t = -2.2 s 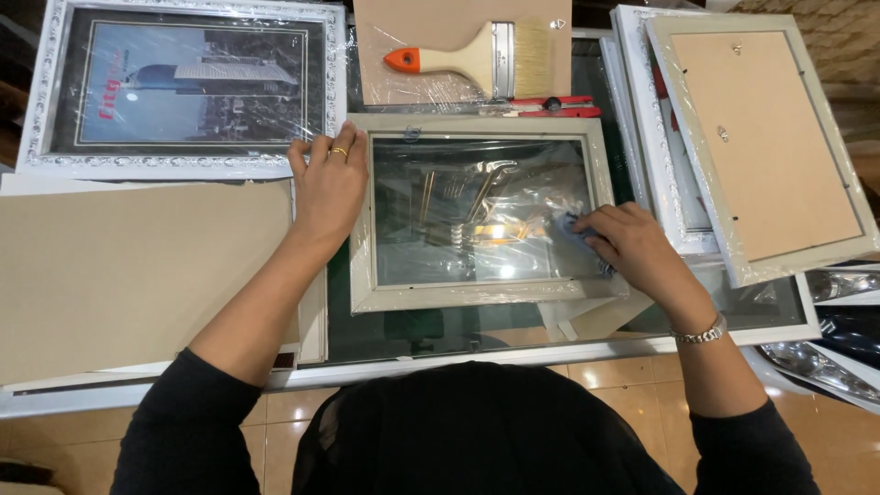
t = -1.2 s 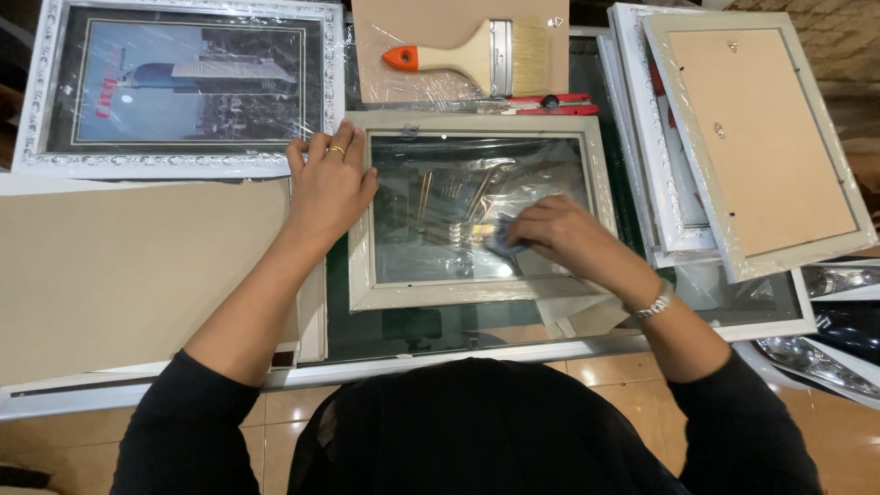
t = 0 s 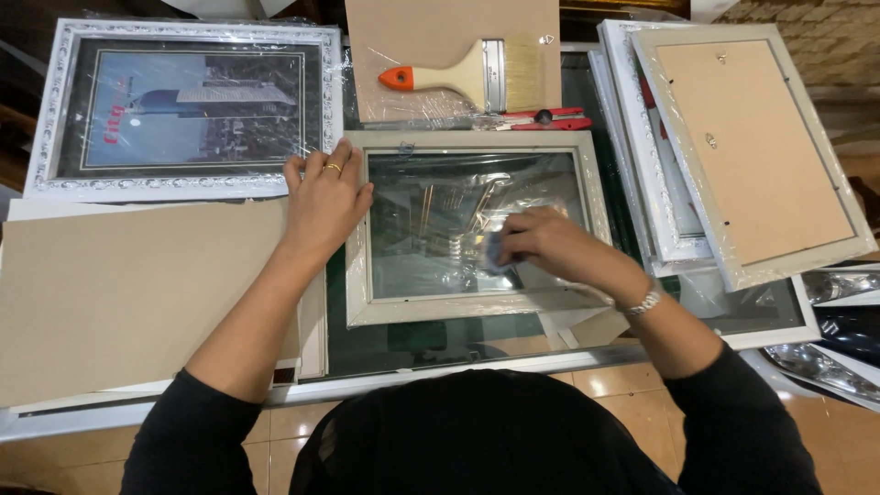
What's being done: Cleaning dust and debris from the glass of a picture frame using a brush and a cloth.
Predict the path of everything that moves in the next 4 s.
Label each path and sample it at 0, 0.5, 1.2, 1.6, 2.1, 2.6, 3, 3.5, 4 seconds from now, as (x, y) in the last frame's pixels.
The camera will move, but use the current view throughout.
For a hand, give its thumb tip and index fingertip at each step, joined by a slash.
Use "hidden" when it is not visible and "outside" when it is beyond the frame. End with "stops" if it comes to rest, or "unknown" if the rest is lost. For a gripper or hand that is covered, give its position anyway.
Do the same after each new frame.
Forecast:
small blue-grey cloth: (496, 250) (462, 248) (536, 257) (457, 255) (399, 272) (570, 265) (448, 272) (419, 278) (558, 262)
right hand: (520, 259)/(507, 261) (484, 259)/(471, 263) (557, 266)/(542, 270) (479, 269)/(465, 271) (427, 283)/(413, 285) (591, 272)/(580, 277) (469, 282)/(460, 285) (445, 288)/(430, 290) (575, 266)/(563, 271)

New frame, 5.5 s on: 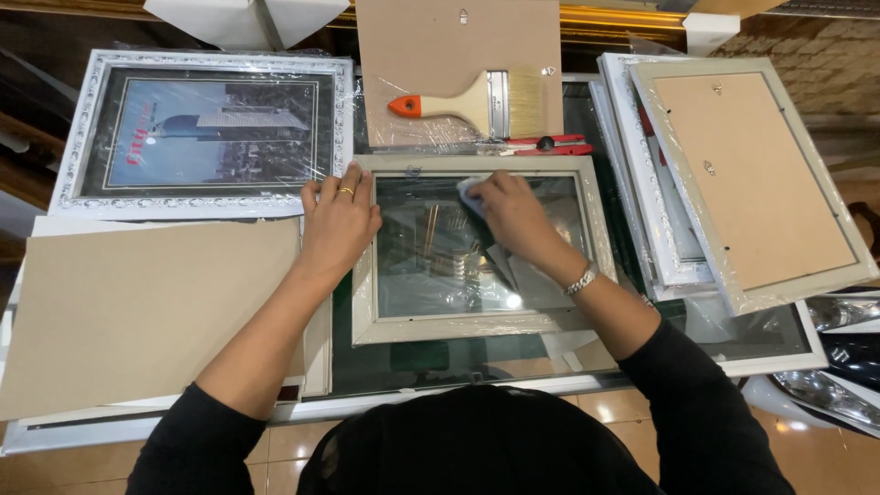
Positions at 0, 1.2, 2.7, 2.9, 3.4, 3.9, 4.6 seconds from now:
small blue-grey cloth: (473, 194) (396, 300) (390, 186) (385, 260) (389, 188) (395, 280) (396, 179)
right hand: (486, 204)/(472, 194) (419, 310)/(398, 307) (406, 200)/(389, 191) (396, 280)/(384, 272) (406, 205)/(387, 195) (417, 295)/(393, 288) (396, 200)/(391, 179)

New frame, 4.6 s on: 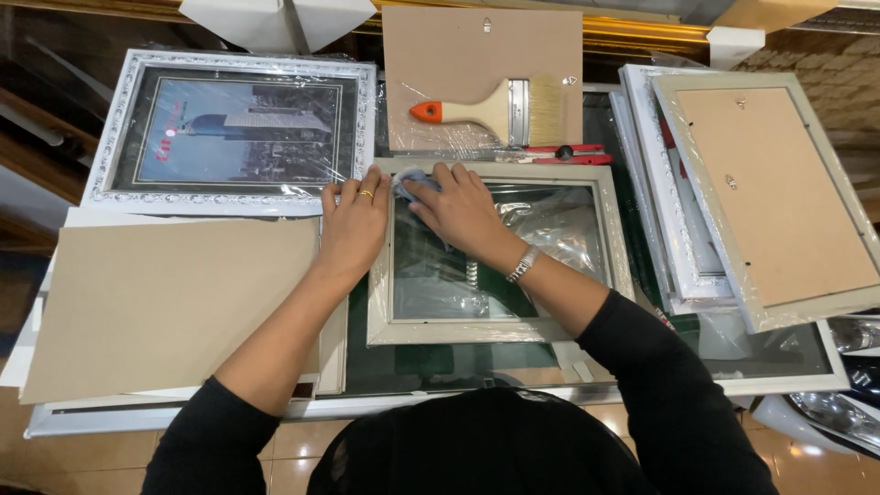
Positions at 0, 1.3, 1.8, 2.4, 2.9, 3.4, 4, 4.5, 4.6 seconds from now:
small blue-grey cloth: (413, 184) (404, 195) (462, 191) (527, 207) (407, 224) (591, 236) (399, 235) (581, 256) (556, 257)
left hand: (379, 201)/(387, 177) (378, 201)/(387, 182) (372, 203)/(382, 181) (370, 199)/(380, 179) (384, 184)/(385, 183) (378, 192)/(383, 179) stops
right hand: (412, 205)/(408, 184) (402, 217)/(400, 195) (467, 211)/(466, 189) (521, 225)/(525, 208) (418, 250)/(407, 225) (595, 261)/(590, 237) (411, 259)/(393, 237) (597, 270)/(582, 248) (576, 273)/(555, 250)

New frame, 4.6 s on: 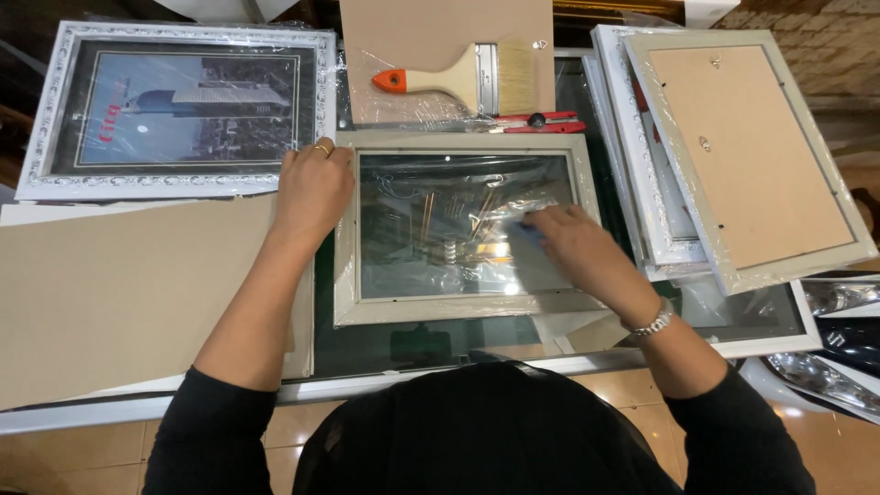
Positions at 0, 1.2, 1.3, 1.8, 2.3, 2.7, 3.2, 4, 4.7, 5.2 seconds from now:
small blue-grey cloth: (529, 227) (445, 251) (397, 243) (505, 262) (433, 264) (377, 277) (566, 276) (396, 279) (529, 212) (508, 181)
right hand: (550, 242)/(528, 220) (474, 257)/(449, 249) (425, 253)/(401, 248) (525, 270)/(515, 272) (455, 264)/(440, 265) (398, 280)/(389, 278) (581, 279)/(565, 279) (418, 288)/(406, 284) (543, 224)/(538, 221) (520, 219)/(505, 191)

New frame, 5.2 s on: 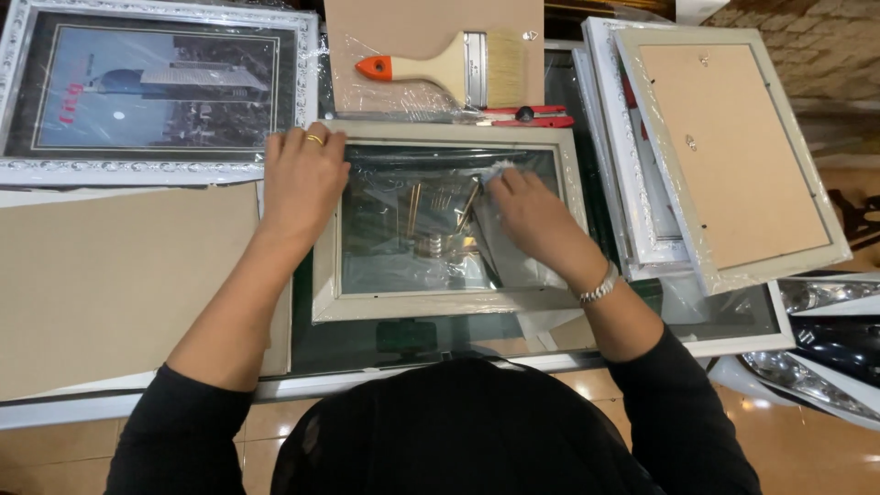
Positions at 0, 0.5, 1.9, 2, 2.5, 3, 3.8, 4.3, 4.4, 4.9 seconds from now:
small blue-grey cloth: (495, 177) (550, 180) (437, 250) (424, 231) (392, 222) (359, 154) (392, 162) (444, 187) (448, 156) (489, 251)
left hand: (343, 167)/(340, 136) (467, 264)/(476, 246) (414, 281)/(437, 272) (402, 261)/(424, 251) (393, 257)/(398, 234) (372, 175)/(368, 170) (381, 197)/(399, 174) (422, 211)/(445, 199) (430, 181)/(447, 165) (463, 269)/(480, 259)
right hand: (507, 216)/(492, 187) (571, 167)/(569, 169) (582, 190)/(574, 156) (581, 188)/(573, 155) (578, 183)/(569, 155) stops

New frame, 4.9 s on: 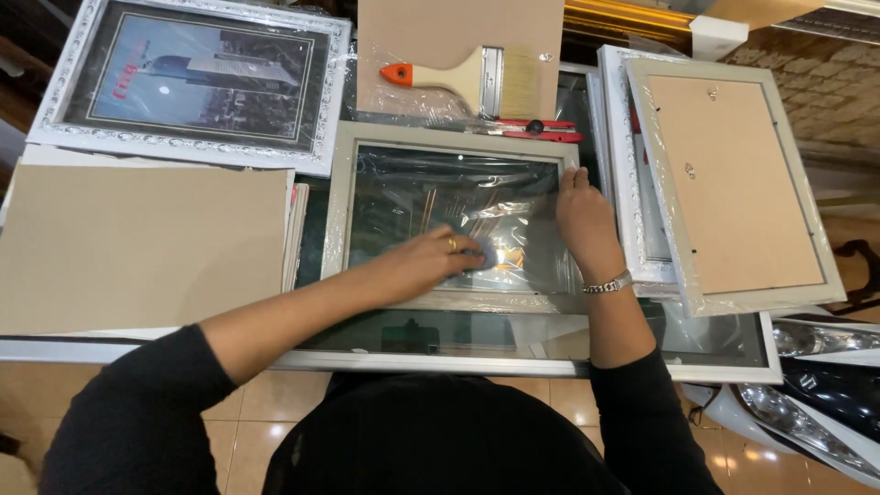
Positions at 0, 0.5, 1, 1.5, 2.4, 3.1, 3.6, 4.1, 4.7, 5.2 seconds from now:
small blue-grey cloth: (483, 256) (522, 211) (538, 183) (548, 258) (557, 284) (494, 276) (469, 158) (436, 211) (424, 280) (387, 185)
left hand: (455, 271)/(474, 263) (504, 228)/(516, 227) (516, 195)/(533, 193) (510, 267)/(536, 266) (526, 290)/(548, 292) (472, 288)/(491, 285) (442, 170)/(464, 165) (393, 217)/(426, 219) (388, 289)/(416, 289) (388, 214)/(388, 201)

